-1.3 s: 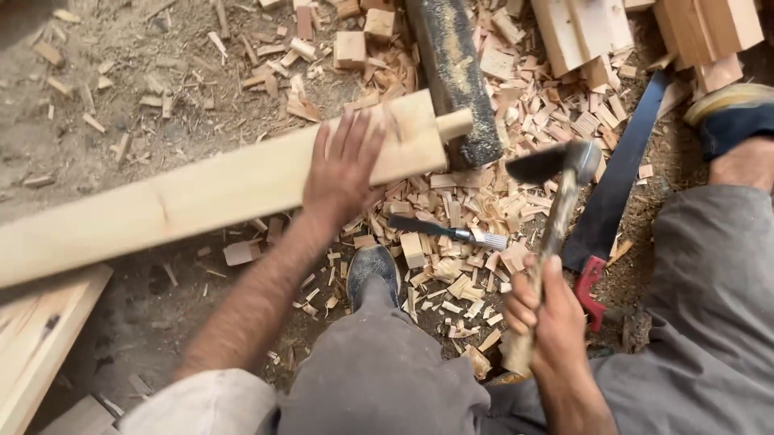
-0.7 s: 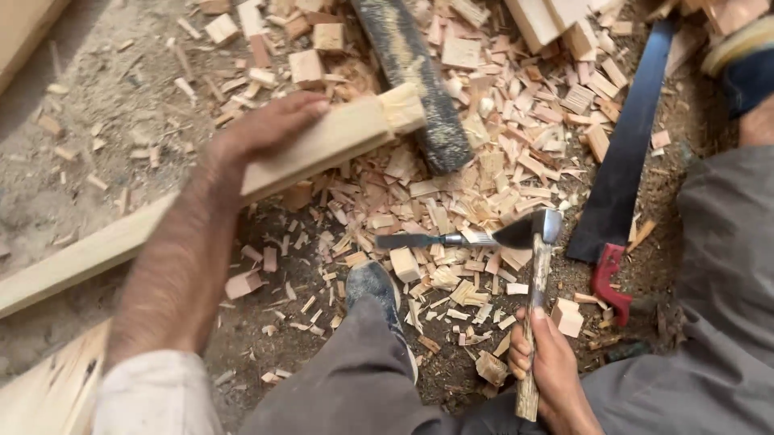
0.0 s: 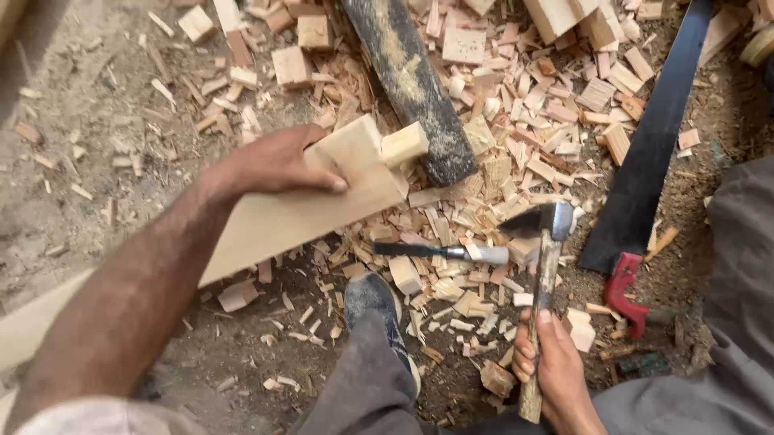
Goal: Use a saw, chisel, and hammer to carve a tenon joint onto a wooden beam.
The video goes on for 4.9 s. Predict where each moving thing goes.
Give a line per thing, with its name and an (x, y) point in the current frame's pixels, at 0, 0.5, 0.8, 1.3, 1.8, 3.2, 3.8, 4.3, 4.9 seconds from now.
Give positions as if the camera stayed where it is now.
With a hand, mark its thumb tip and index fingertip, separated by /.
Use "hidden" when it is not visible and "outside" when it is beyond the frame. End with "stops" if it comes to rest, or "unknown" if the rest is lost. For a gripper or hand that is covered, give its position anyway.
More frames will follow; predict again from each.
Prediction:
long pale wooden beam with tenon: (244, 237) (225, 241) (173, 269) (214, 277) (214, 277) (213, 284) (213, 274) stops
adze hammer with wooden handle: (545, 278) (544, 268) (542, 268) (535, 186) (532, 143) (484, 193) (633, 143) (654, 151) (632, 220)
left hand: (336, 191)/(332, 156) (368, 178)/(338, 147) (359, 190)/(338, 122) (387, 221)/(342, 147) (388, 222)/(342, 147) (389, 225)/(348, 151) (387, 221)/(345, 147) (388, 219)/(344, 145) (383, 214)/(340, 140)
right hand: (545, 312)/(520, 315) (545, 305)/(522, 310) (540, 307)/(519, 312) (527, 251)/(506, 259) (522, 224)/(495, 234) (496, 226)/(477, 241) (596, 187)/(554, 189) (572, 199)/(538, 210) (588, 276)/(548, 281)

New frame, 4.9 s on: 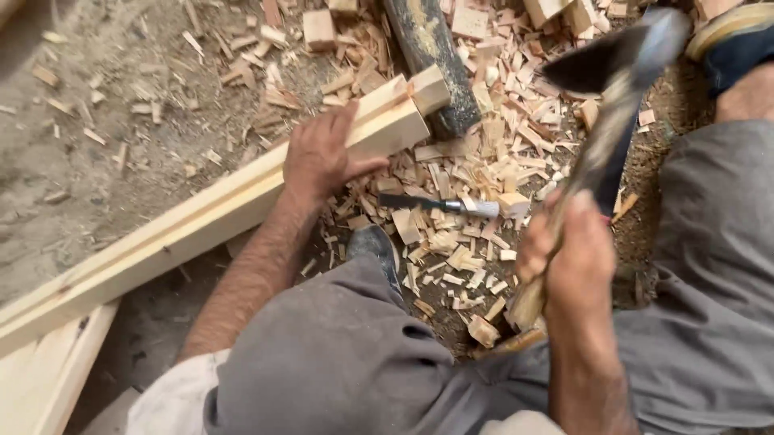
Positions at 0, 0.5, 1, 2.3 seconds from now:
adze hammer with wooden handle: (605, 139) (595, 63) (622, 61) (497, 318)
right hand: (569, 190)/(535, 203) (562, 115)/(532, 135) (565, 100)/(531, 103) (508, 322)/(503, 323)

